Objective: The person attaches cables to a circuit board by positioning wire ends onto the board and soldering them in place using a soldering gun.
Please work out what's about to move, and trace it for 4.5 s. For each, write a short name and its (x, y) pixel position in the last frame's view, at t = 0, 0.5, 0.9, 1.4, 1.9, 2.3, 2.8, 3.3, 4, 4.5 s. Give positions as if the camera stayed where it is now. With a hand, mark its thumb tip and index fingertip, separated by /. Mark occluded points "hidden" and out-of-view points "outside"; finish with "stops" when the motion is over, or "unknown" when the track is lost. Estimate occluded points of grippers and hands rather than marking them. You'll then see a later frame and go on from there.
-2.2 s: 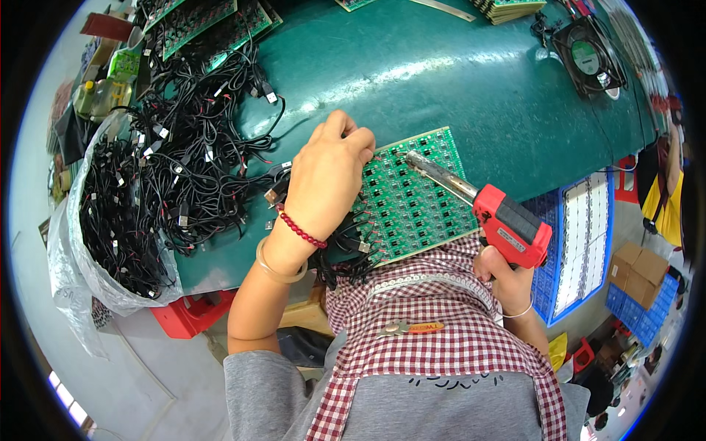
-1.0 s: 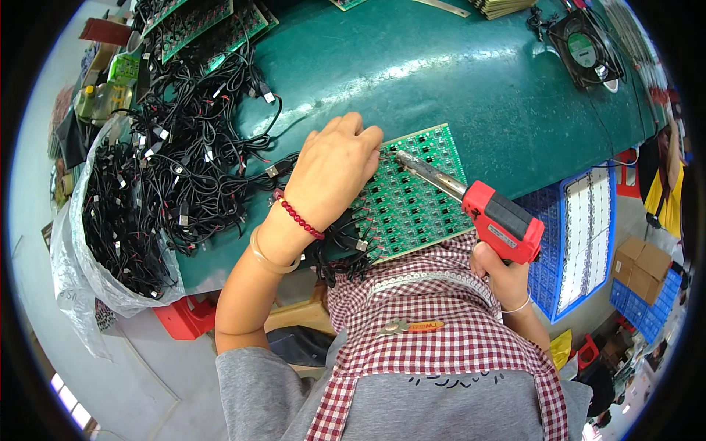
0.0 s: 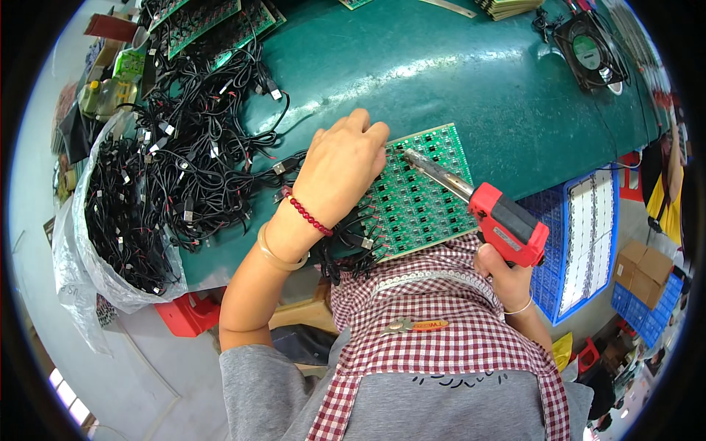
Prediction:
red soldering gun: (492, 213) (539, 196) (549, 188) (529, 174) (473, 149) (477, 143) (424, 166) (463, 148) (466, 149) (525, 176)
black USB cable: (289, 164) (318, 169) (318, 169) (318, 169) (318, 169) (318, 169) (318, 169) (318, 169) (318, 169) hidden
black USB cable: hidden hidden (337, 138) (308, 139) (413, 208) (414, 209) (410, 227) (415, 209) (414, 210) (292, 175)
left hand: (377, 145)/(372, 145) (303, 116)/(285, 113) (361, 152)/(369, 159) (381, 170)/(380, 158) (410, 216)/(406, 213) (409, 216)/(407, 212) (401, 239)/(396, 246) (406, 220)/(408, 214) (411, 214)/(409, 211) (379, 171)/(380, 167)
right hand: (482, 246)/(483, 234) (517, 226)/(515, 204) (522, 223)/(521, 197) (489, 225)/(492, 196) (435, 214)/(440, 202) (443, 207)/(444, 196) (427, 212)/(444, 177) (432, 213)/(438, 200) (432, 217)/(441, 193) (491, 220)/(491, 218)

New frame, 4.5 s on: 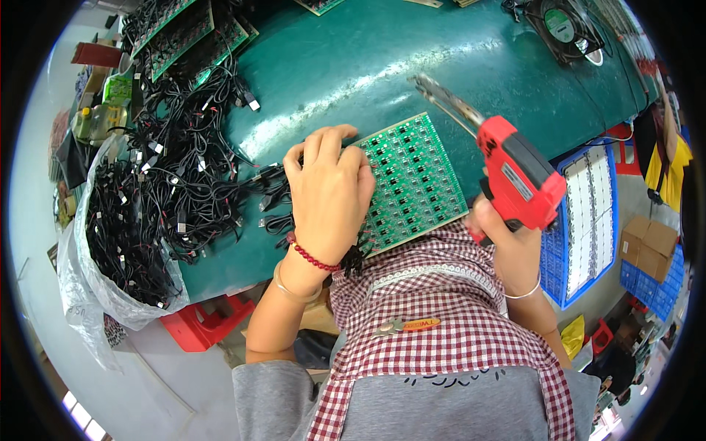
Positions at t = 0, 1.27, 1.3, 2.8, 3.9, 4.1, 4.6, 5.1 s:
red soldering gun: (507, 157) (485, 202) (485, 202) (492, 208) (522, 183) (529, 187) (500, 155) (479, 160)
black USB cable: (278, 180) (272, 175) (272, 175) (271, 174) (289, 170) stops
black USB cable: hidden hidden hidden hidden (263, 79) (275, 81) (372, 220) (393, 251)
left hand: (359, 167)/(358, 163) (352, 161)/(351, 159) (352, 161)/(351, 159) (356, 162)/(356, 155) (276, 88)/(263, 79) (275, 92)/(275, 80) (377, 214)/(376, 229) (413, 236)/(405, 233)
right hand: (477, 206)/(477, 203) (474, 239)/(474, 223) (475, 238)/(474, 222) (477, 242)/(476, 224) (507, 218)/(501, 194) (512, 224)/(505, 197) (439, 222)/(456, 169) (444, 223)/(441, 213)

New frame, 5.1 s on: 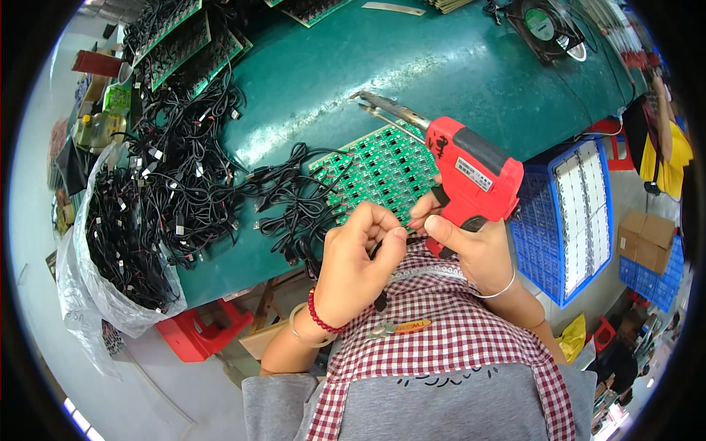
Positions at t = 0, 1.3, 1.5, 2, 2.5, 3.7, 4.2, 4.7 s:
red soldering gun: (459, 157) (420, 161) (457, 151) (488, 196) (468, 211) (474, 217) (478, 220) (495, 203)
black USB cable: (381, 248) (390, 233) (358, 219) (292, 190) (290, 198) (288, 197) stops
left hand: (400, 234)/(392, 231) (382, 240)/(378, 241) (347, 212)/(349, 210) (348, 175)/(346, 174) (347, 175)/(345, 174) (349, 174)/(347, 173) stops
right hand: (429, 218)/(425, 209) (400, 244)/(396, 227) (426, 220)/(423, 206) (472, 237)/(471, 224) (459, 247)/(462, 239) (464, 253)/(465, 235) (463, 254)/(466, 251) (474, 242)/(471, 228)

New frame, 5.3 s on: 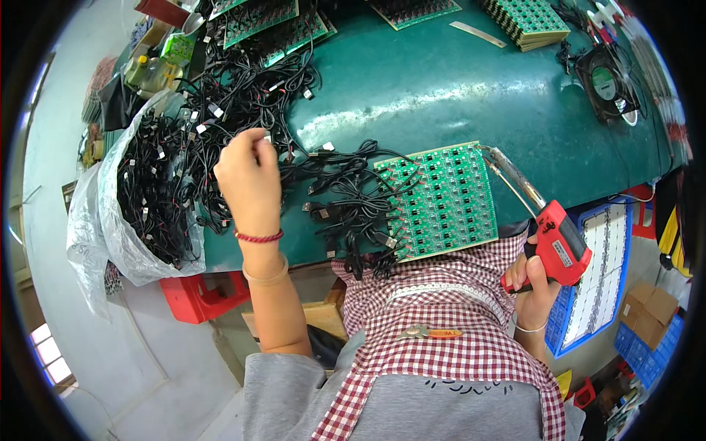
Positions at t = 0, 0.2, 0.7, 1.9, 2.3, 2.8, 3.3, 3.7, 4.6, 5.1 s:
red soldering gun: (555, 229) (564, 226) (568, 209) (485, 184) (531, 204) (515, 251) (507, 254) (518, 258) (506, 265) (507, 264)
black USB cable: (266, 141) (226, 158) (383, 259) (441, 240) (340, 228) (340, 226) (343, 222) stops
left hand: (263, 141)/(257, 133) (236, 137)/(223, 133) (399, 202)/(393, 215) (444, 240)/(441, 237) (408, 210)/(409, 207) (411, 190)/(410, 188) (415, 193)/(411, 186) stops
right hand: (535, 256)/(533, 237) (543, 252)/(540, 234) (534, 246)/(537, 217) (457, 246)/(459, 235) (499, 246)/(504, 227) (496, 285)/(497, 271) (489, 286)/(494, 276) (495, 291)/(499, 275) (485, 299)/(487, 282) (488, 299)/(490, 282)

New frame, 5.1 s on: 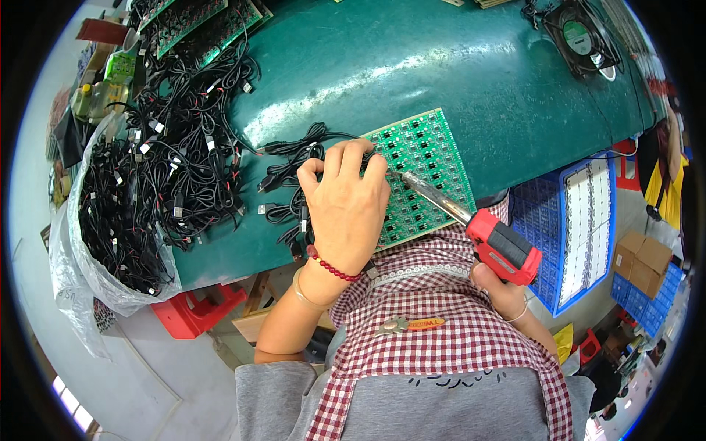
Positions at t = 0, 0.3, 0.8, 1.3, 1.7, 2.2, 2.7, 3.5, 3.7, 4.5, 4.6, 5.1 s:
red soldering gun: (490, 236) (495, 237) (502, 235) (544, 208) (547, 208) (552, 200) (555, 200) (508, 174) (502, 171) (484, 171) (483, 169) (465, 167)
black USB cable: (304, 216) (305, 216) (306, 214) (313, 204) (319, 196) (319, 196) (319, 196) hidden hidden hidden hidden hidden
black USB cable: hidden hidden hidden hidden (222, 165) (222, 165) (208, 168) (396, 234) (405, 242) (412, 245) stops
left hand: (375, 178)/(376, 169) (377, 177)/(376, 172) (377, 177)/(378, 168) (320, 154)/(307, 139) (231, 169)/(225, 164) (225, 167)/(208, 165) (211, 166)/(199, 156) (405, 230)/(400, 234) (411, 233)/(409, 237) (426, 240)/(422, 236) (426, 242)/(423, 237) (425, 234)/(422, 235)
right hand: (473, 276)/(474, 257) (473, 278)/(474, 258) (475, 274)/(477, 252) (519, 242)/(517, 214) (524, 238)/(521, 212) (530, 231)/(525, 206) (535, 230)/(530, 206) (462, 228)/(464, 218) (458, 231)/(459, 222) (454, 233)/(457, 216) (453, 234)/(454, 221) (440, 238)/(445, 228)

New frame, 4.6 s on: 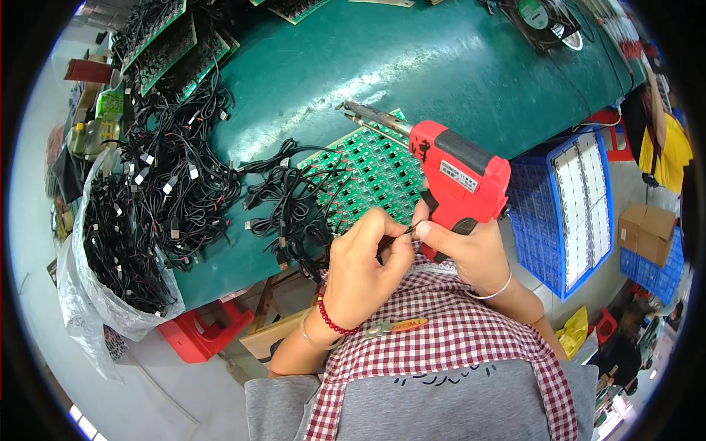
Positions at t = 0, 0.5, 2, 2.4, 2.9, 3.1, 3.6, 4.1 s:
red soldering gun: (445, 159) (429, 160) (471, 227) (479, 225) (480, 225) (476, 229) (474, 235) (482, 232)
black USB cable: (386, 243) (389, 238) (299, 227) (296, 229) (289, 235) stops
left hand: (400, 238)/(396, 233) (399, 230)/(393, 231) (347, 190)/(345, 190) (347, 190)/(344, 191) (348, 188)/(345, 189) (349, 188)/(346, 189) (351, 190)/(348, 188) (352, 194)/(350, 185)
right hand: (423, 226)/(423, 214) (415, 233)/(417, 222) (460, 265)/(460, 252) (465, 269)/(463, 249) (466, 268)/(464, 250) (465, 272)/(462, 254) (462, 275)/(460, 258) (467, 271)/(466, 254)

